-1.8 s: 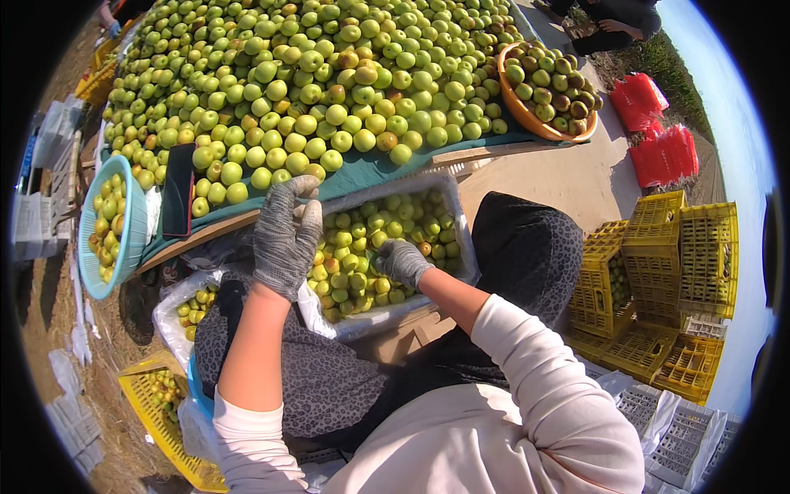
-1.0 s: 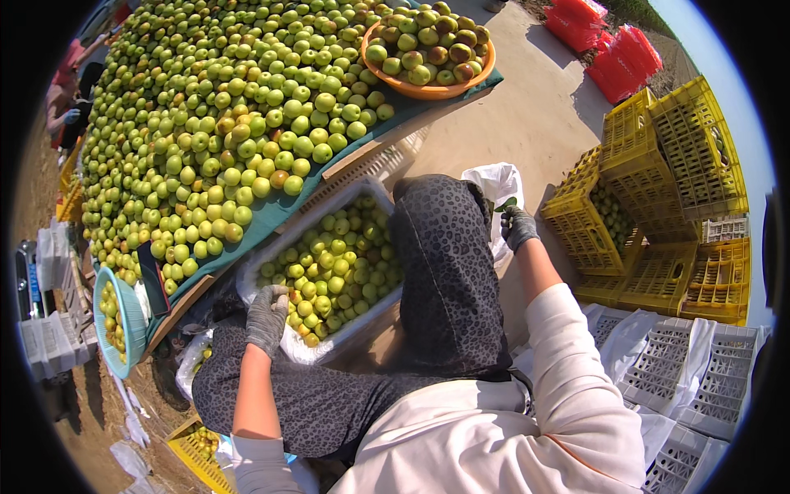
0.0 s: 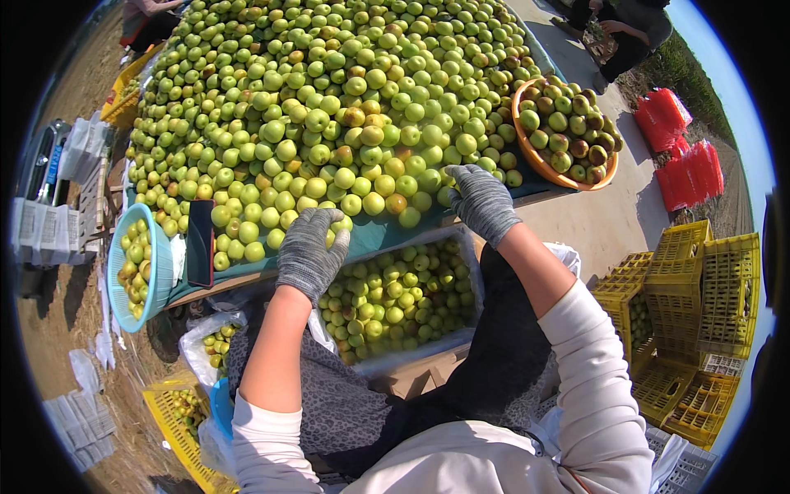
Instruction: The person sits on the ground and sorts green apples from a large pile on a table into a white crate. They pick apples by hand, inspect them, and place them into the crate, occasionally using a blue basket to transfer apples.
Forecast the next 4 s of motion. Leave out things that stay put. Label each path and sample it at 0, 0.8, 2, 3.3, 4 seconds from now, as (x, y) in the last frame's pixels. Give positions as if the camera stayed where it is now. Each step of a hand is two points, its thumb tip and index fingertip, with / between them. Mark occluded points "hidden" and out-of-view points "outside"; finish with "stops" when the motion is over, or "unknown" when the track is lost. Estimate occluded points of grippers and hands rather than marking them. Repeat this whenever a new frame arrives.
handful of yellow-green apples: (337, 227) hidden (333, 194) (320, 179) (296, 185)
left hand: (343, 234)/(337, 218) (376, 200)/(383, 197) (317, 165)/(340, 172) (281, 159)/(326, 141) (261, 168)/(295, 158)
right hand: (453, 190)/(453, 174) (394, 205)/(387, 186) (367, 120)/(374, 106) (352, 128)/(347, 109) (375, 120)/(366, 112)

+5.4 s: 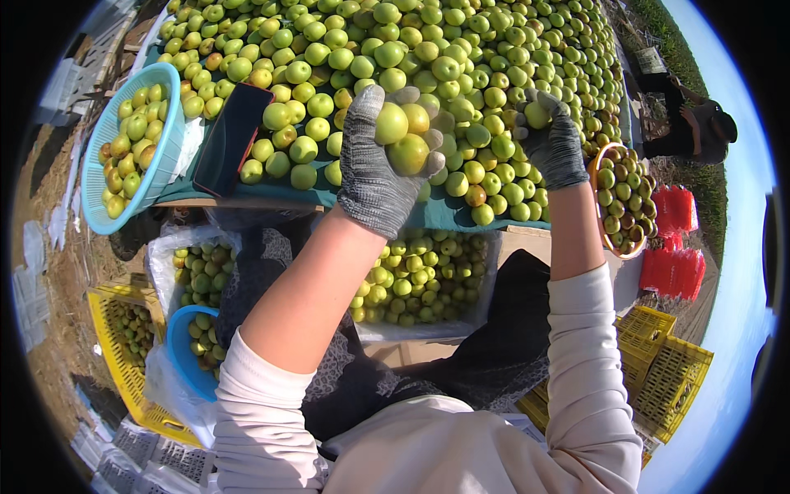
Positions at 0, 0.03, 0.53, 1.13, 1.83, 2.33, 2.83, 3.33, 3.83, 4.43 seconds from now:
handful of yellow-green apples: (404, 133) (407, 137) (343, 184) (342, 190) (339, 202) (343, 202) (343, 207) (340, 204) (307, 238) (284, 271)
green apple: (537, 115) (544, 132) (608, 355) (570, 351) (534, 344) (529, 342) (528, 344) (519, 350) (519, 368) (506, 369)
left hand: (364, 83)/(409, 93) (368, 88)/(414, 97) (312, 141)/(355, 144) (320, 155)/(354, 154) (317, 164)/(352, 160) (320, 166)/(355, 162) (318, 169)/(354, 167) (311, 167)/(352, 165) (267, 199)/(302, 206) (240, 249)/(284, 233)
right hand: (541, 90)/(528, 85) (549, 112)/(538, 107) (612, 347)/(617, 330) (582, 341)/(579, 333) (546, 331)/(542, 324) (541, 330)/(538, 321) (535, 332)/(535, 320) (532, 331)/(521, 323) (525, 356)/(526, 347) (527, 338)/(505, 345)

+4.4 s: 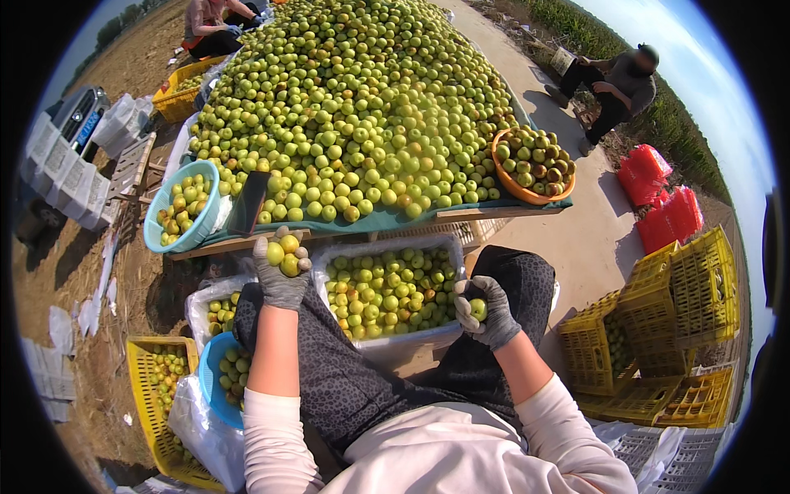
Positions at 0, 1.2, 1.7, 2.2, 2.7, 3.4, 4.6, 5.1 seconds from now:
handful of yellow-green apples: (285, 254) (352, 251) (309, 175) (325, 171) (342, 183) (346, 158) (264, 197) (180, 229)
green apple: (476, 310) (361, 224) (327, 177) (338, 173) (356, 187) (365, 153) (279, 180) hidden
small yellow-green apple: hidden hidden hidden hidden (410, 182) hidden (269, 170) hidden
left hand: (259, 239)/(283, 229) (320, 233)/(356, 221) (281, 162)/(313, 152) (299, 160)/(327, 154) (315, 167)/(354, 162) (313, 149)/(353, 138) (223, 196)/(264, 168) (158, 237)/(175, 218)
right hand: (480, 277)/(461, 285) (371, 236)/(367, 211) (401, 154)/(402, 133) (397, 113)/(397, 109) (401, 178)/(406, 173) (416, 98)/(421, 91) (272, 152)/(270, 158) (368, 198)/(370, 195)

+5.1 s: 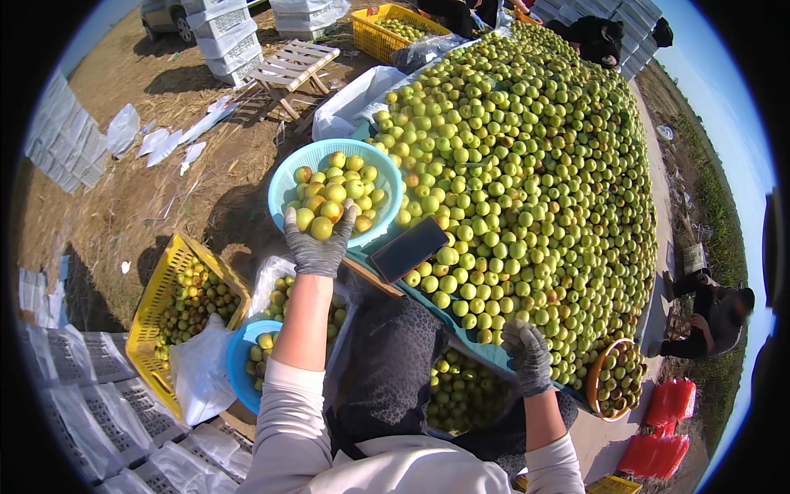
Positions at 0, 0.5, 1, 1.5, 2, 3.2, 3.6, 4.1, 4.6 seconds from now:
left hand: (290, 206)/(320, 194) (345, 247)/(347, 237) (496, 278)/(500, 278) (509, 288)/(509, 288) (490, 267)/(487, 264) (502, 251)/(502, 251) (502, 255)/(501, 251) (502, 249)/(501, 248) (512, 245)/(515, 257)
right hand: (508, 335)/(508, 326) (481, 361)/(478, 356) (512, 264)/(517, 242) (529, 247)/(535, 232) (488, 228)/(491, 218) (528, 255)/(532, 243) (513, 248)/(520, 238) (519, 233)/(523, 218) (526, 258)/(526, 239)

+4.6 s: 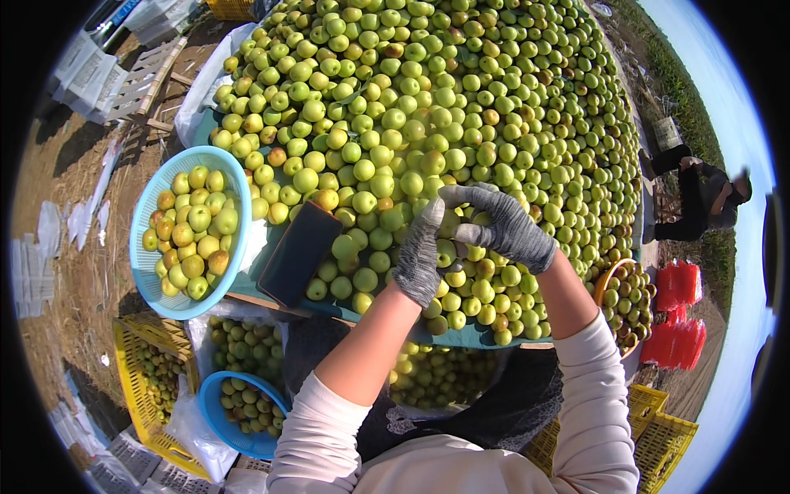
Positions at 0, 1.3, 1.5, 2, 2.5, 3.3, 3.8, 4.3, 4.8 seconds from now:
handful of yellowish apples: (446, 238) (163, 230) (158, 237) hidden hidden hidden hidden hidden hidden
left hand: (436, 202)/(449, 209) (174, 215)/(152, 208) (166, 245)/(144, 231) (419, 234)/(421, 211) (434, 218)/(431, 208) (445, 223)/(438, 211) (440, 223)/(433, 208) (440, 225)/(436, 212) (451, 230)/(446, 217)
right hand: (462, 215)/(457, 183) (498, 341)/(492, 336) (485, 341)/(478, 335) (451, 301)/(445, 286) (363, 123)/(372, 102) (388, 59)/(389, 40) (381, 132)/(392, 120) (426, 87)/(419, 81) (406, 71)/(418, 73)

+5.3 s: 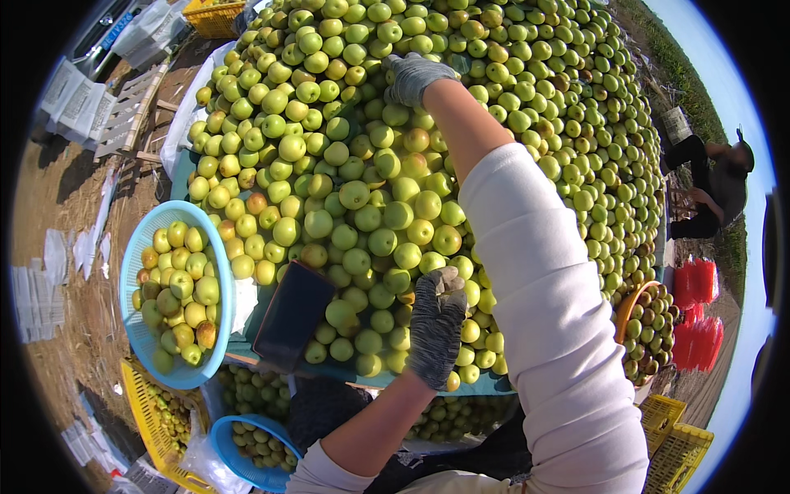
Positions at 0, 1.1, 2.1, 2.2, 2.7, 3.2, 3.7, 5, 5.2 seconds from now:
yellow-orange apple: hidden (445, 309) (456, 322) (456, 321) (391, 292) (212, 322) hidden hidden hidden
yellowish apple: hidden hidden (534, 146) (497, 227) (368, 258) (178, 305) hidden hidden hidden
small yellow apple: hidden hidden hidden hidden hidden hidden hidden (280, 419) (169, 369)
left hand: (464, 293)/(455, 274) (450, 281)/(455, 265) (467, 277)/(467, 264) (457, 268)/(464, 257) (341, 246)/(378, 240) (177, 295)/(166, 281) (140, 276)/(125, 267) (288, 406)/(283, 398) (170, 356)/(162, 341)
right hand: (393, 90)/(390, 66) (510, 174)/(523, 154) (518, 161)/(524, 147) (493, 240)/(492, 207) (573, 181)/(589, 163) (580, 256)/(585, 245) (575, 371)/(569, 368) (431, 446)/(421, 450) (429, 446)/(418, 449)

